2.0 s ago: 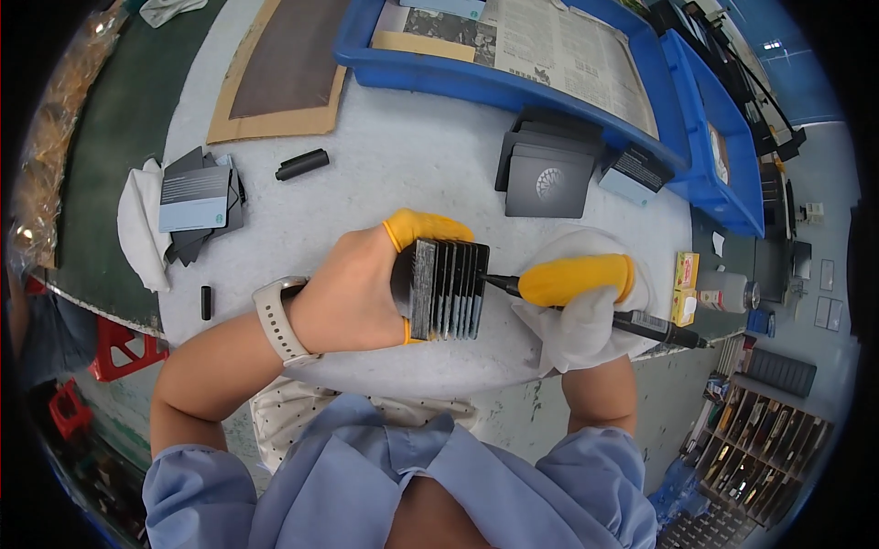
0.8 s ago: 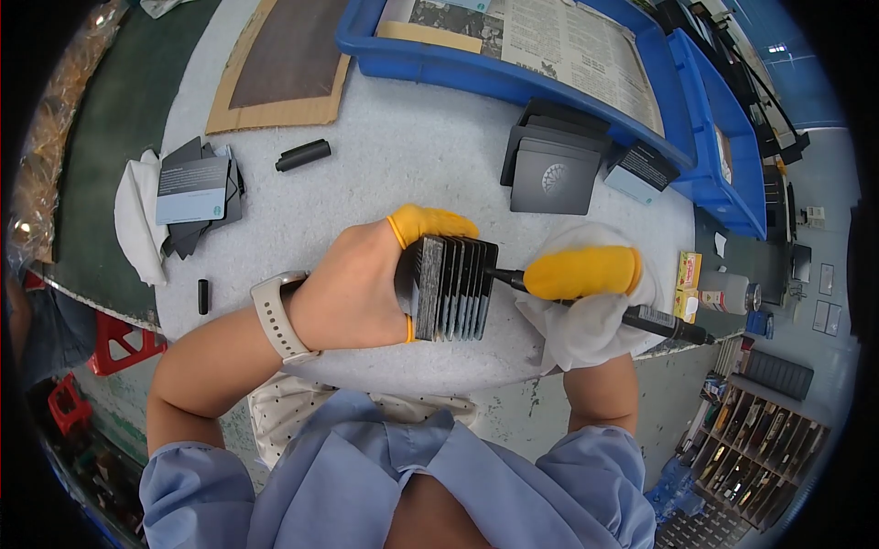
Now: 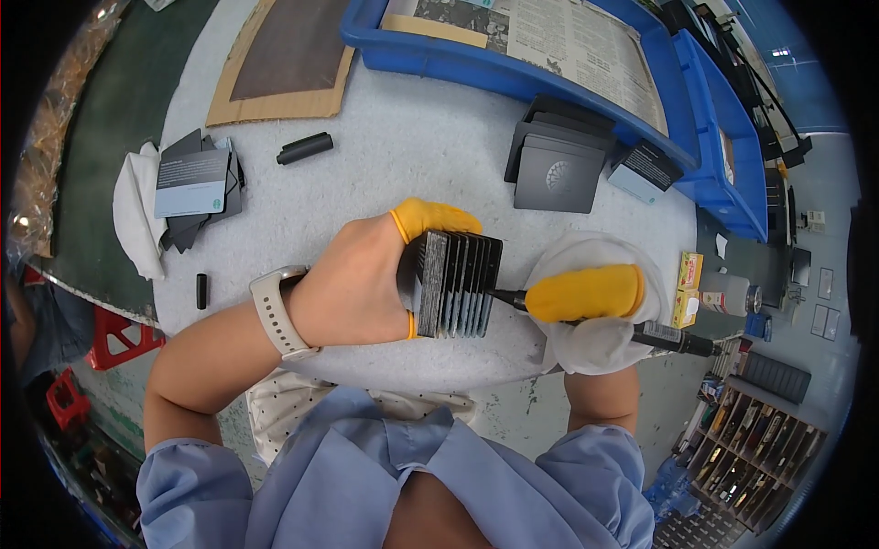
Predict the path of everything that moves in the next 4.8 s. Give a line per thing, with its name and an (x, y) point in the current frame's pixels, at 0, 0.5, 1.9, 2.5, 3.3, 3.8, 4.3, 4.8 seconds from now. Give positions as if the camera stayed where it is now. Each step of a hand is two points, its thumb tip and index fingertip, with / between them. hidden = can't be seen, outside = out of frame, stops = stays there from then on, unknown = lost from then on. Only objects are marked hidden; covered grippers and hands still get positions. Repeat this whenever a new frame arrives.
stack of black and blue cards: (455, 284) hidden (457, 280) (460, 280) (460, 285) (457, 283) (437, 279) (431, 282)
black double-ended marker: (604, 321) (601, 327) (584, 352) (584, 354) (595, 315) (598, 257) (528, 262) (527, 261)
right hand: (501, 348)/(533, 281) (517, 367)/(538, 273) (486, 421)/(506, 304) (485, 417)/(504, 307) (512, 326)/(530, 240) (536, 234)/(518, 193) (440, 337)/(447, 229) (440, 315)/(452, 225)

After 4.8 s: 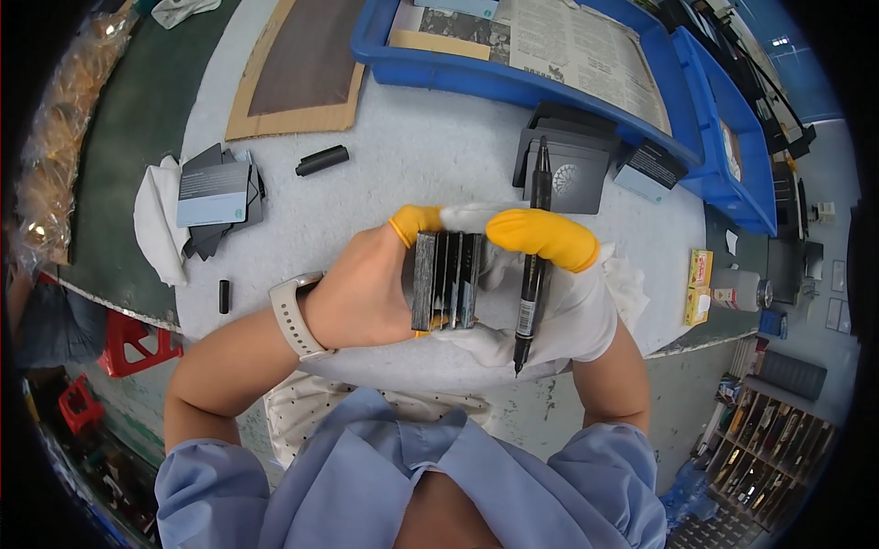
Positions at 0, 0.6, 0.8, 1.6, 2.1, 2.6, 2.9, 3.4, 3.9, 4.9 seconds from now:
stack of black and blue cards: (445, 281) (444, 280) (445, 280) (466, 315) (467, 316) (467, 335) (470, 349) (471, 350) (470, 347) (463, 291)
black double-ended marker: (534, 258) (534, 256) (537, 257) (632, 341) (616, 338) (633, 308) (627, 321) (625, 329) (623, 326) (606, 332)
left hand: (456, 319)/(443, 221) (445, 309)/(441, 216) (443, 308)/(440, 216) (448, 312)/(482, 238) (443, 307)/(481, 241) (450, 315)/(482, 264) (454, 321)/(480, 287) (452, 318)/(480, 285) (457, 322)/(481, 284) (451, 307)/(466, 223)
right hand: (454, 313)/(462, 226) (458, 316)/(466, 224) (456, 322)/(465, 223) (555, 333)/(544, 296) (501, 338)/(520, 301) (593, 310)/(542, 277) (604, 322)/(552, 298) (591, 319)/(541, 293) (599, 323)/(547, 292) (507, 335)/(515, 290)

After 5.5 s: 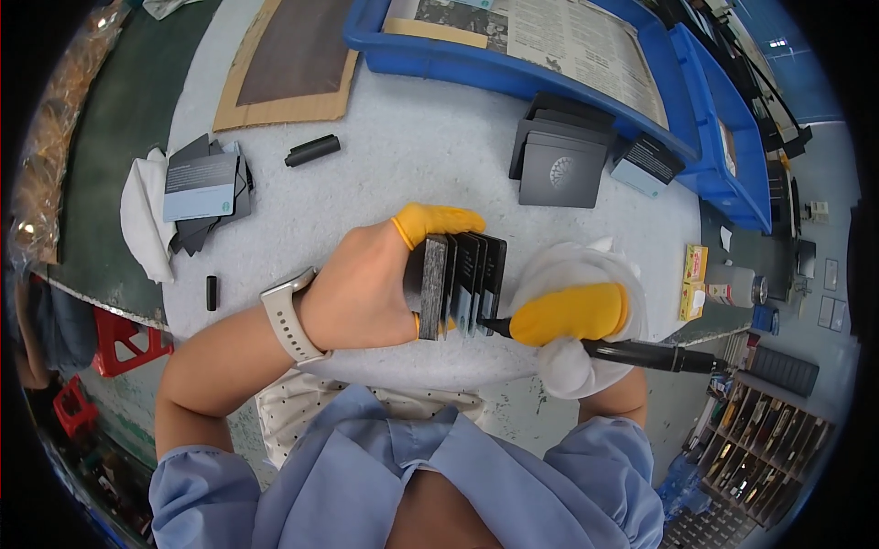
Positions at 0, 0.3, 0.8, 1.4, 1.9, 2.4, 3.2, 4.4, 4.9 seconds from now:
stack of black and blue cards: (459, 284) (460, 283) (462, 281) (465, 282) (454, 247) (457, 235) stops
black double-ended marker: (604, 349) (599, 360) (594, 361) (594, 362) (619, 323) (605, 332) (596, 338) (588, 328) (599, 328)
left hand: (448, 301)/(461, 216) (447, 302)/(460, 215) (451, 300)/(461, 215) (454, 302)/(462, 217) (458, 314)/(444, 209) (465, 312)/(438, 209) (465, 309)/(432, 214) (463, 311)/(422, 221) (469, 310)/(437, 212)
right hand: (500, 362)/(505, 309) (484, 393)/(501, 327) (465, 386)/(499, 331) (464, 391)/(496, 328) (546, 309)/(542, 279) (505, 340)/(518, 284) (477, 356)/(500, 289) (508, 352)/(514, 275) (534, 329)/(528, 264)

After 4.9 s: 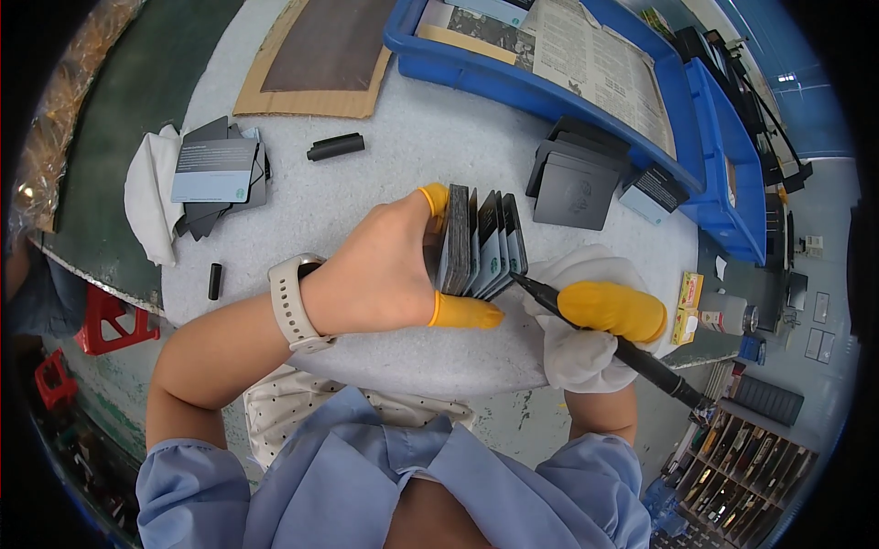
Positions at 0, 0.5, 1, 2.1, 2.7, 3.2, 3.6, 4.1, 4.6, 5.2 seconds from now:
stack of black and blue cards: (479, 246) (479, 244) (479, 241) (463, 270) (466, 272) (464, 271) (465, 266) (474, 260) (494, 224) (497, 222)
black double-ended marker: (613, 343) (601, 352) (595, 353) (523, 263) (529, 267) (527, 267) (531, 264) (620, 321) (563, 348) (565, 339)
left hand: (484, 321)/(456, 223) (484, 318)/(454, 222) (480, 316)/(454, 220) (462, 315)/(456, 214) (459, 307)/(462, 203) (457, 309)/(456, 206) (456, 308)/(454, 207) (465, 310)/(476, 215) (454, 290)/(449, 210) (457, 291)/(453, 214)
right hand: (555, 342)/(547, 281) (506, 363)/(527, 293) (497, 367)/(523, 297) (443, 326)/(462, 229) (456, 321)/(478, 224) (454, 316)/(479, 222) (458, 314)/(484, 217) (624, 362)/(590, 264) (600, 425)/(569, 332) (604, 407)/(577, 319)

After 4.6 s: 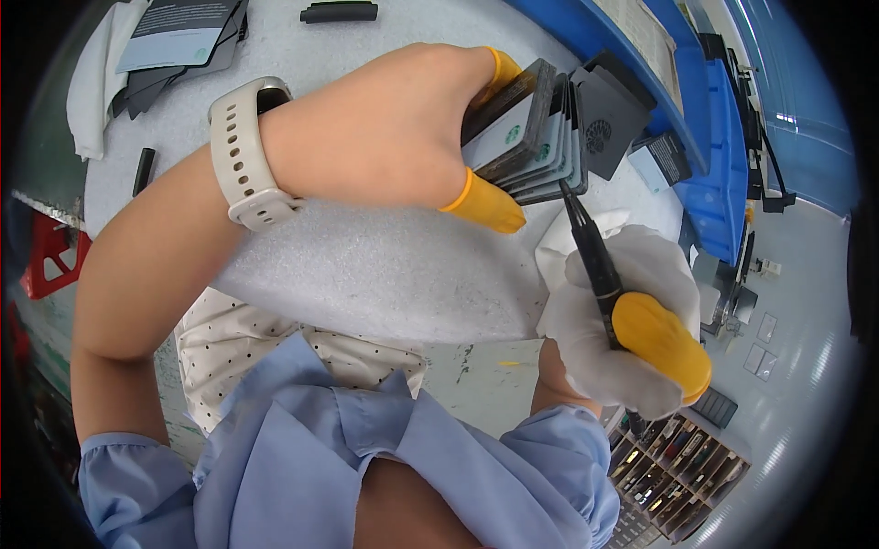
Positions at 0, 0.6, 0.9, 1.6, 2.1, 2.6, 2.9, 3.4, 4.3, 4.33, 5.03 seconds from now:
stack of black and blue cards: (532, 137) (539, 134) (538, 131) (539, 132) (537, 132) (539, 132) (537, 133) (537, 131) (491, 169) (491, 174) (476, 170)
black double-ended marker: (610, 299) (617, 288) (609, 286) (613, 284) (610, 282) (600, 289) (619, 284) (600, 285) (660, 194) (656, 194) (624, 193)
left hand: (465, 209)/(474, 111) (473, 210)/(479, 116) (473, 209)/(477, 112) (471, 211)/(479, 113) (472, 210)/(479, 113) (472, 210)/(478, 110) (472, 209)/(479, 115) (474, 211)/(481, 111) (531, 175)/(517, 152) stops
right hand: (650, 397)/(613, 281) (662, 375)/(628, 267) (656, 384)/(631, 279) (646, 361)/(628, 265) (635, 360)/(630, 270) (630, 349)/(632, 269) (627, 338)/(635, 262) (628, 355)/(646, 285) (466, 286)/(658, 87) (462, 286)/(646, 83) (457, 323)/(561, 75)

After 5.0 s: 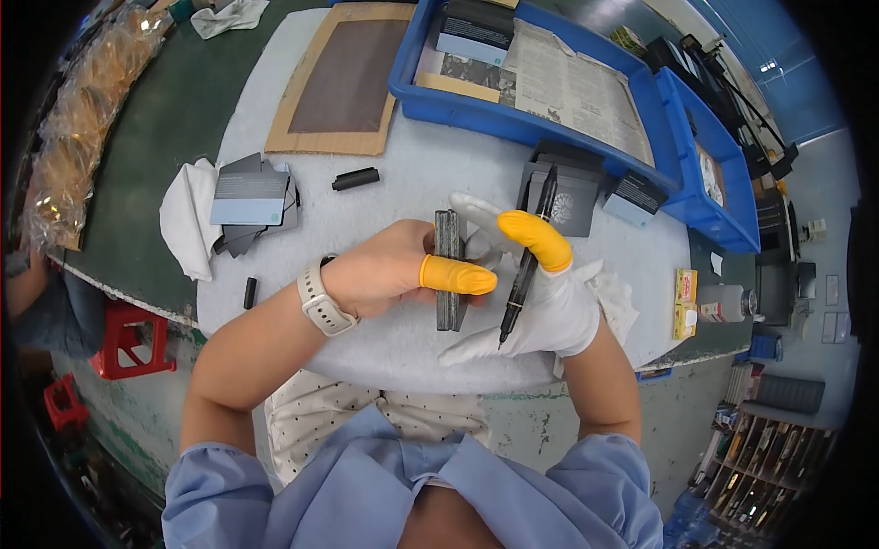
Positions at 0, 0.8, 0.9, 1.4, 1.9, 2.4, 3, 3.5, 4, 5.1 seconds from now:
stack of black and blue cards: (450, 269) (470, 274) (471, 269) (465, 281) (462, 257) (456, 263) stops
black double-ended marker: (530, 257) (545, 262) (547, 256) (540, 266) (584, 261) (519, 241) stops
left hand: (474, 268)/(480, 247) (470, 296)/(466, 202) (476, 297)/(469, 205) (449, 285)/(436, 179) (465, 320)/(458, 172) (459, 315)/(444, 171) (426, 277)/(438, 204) (425, 286)/(435, 201) (440, 306)/(434, 201) (439, 302)/(436, 199)
right hand: (453, 358)/(466, 207) (444, 323)/(479, 215) (443, 309)/(493, 208) (440, 316)/(473, 219) (470, 302)/(543, 205) (447, 326)/(474, 212) (441, 324)/(459, 214) stops

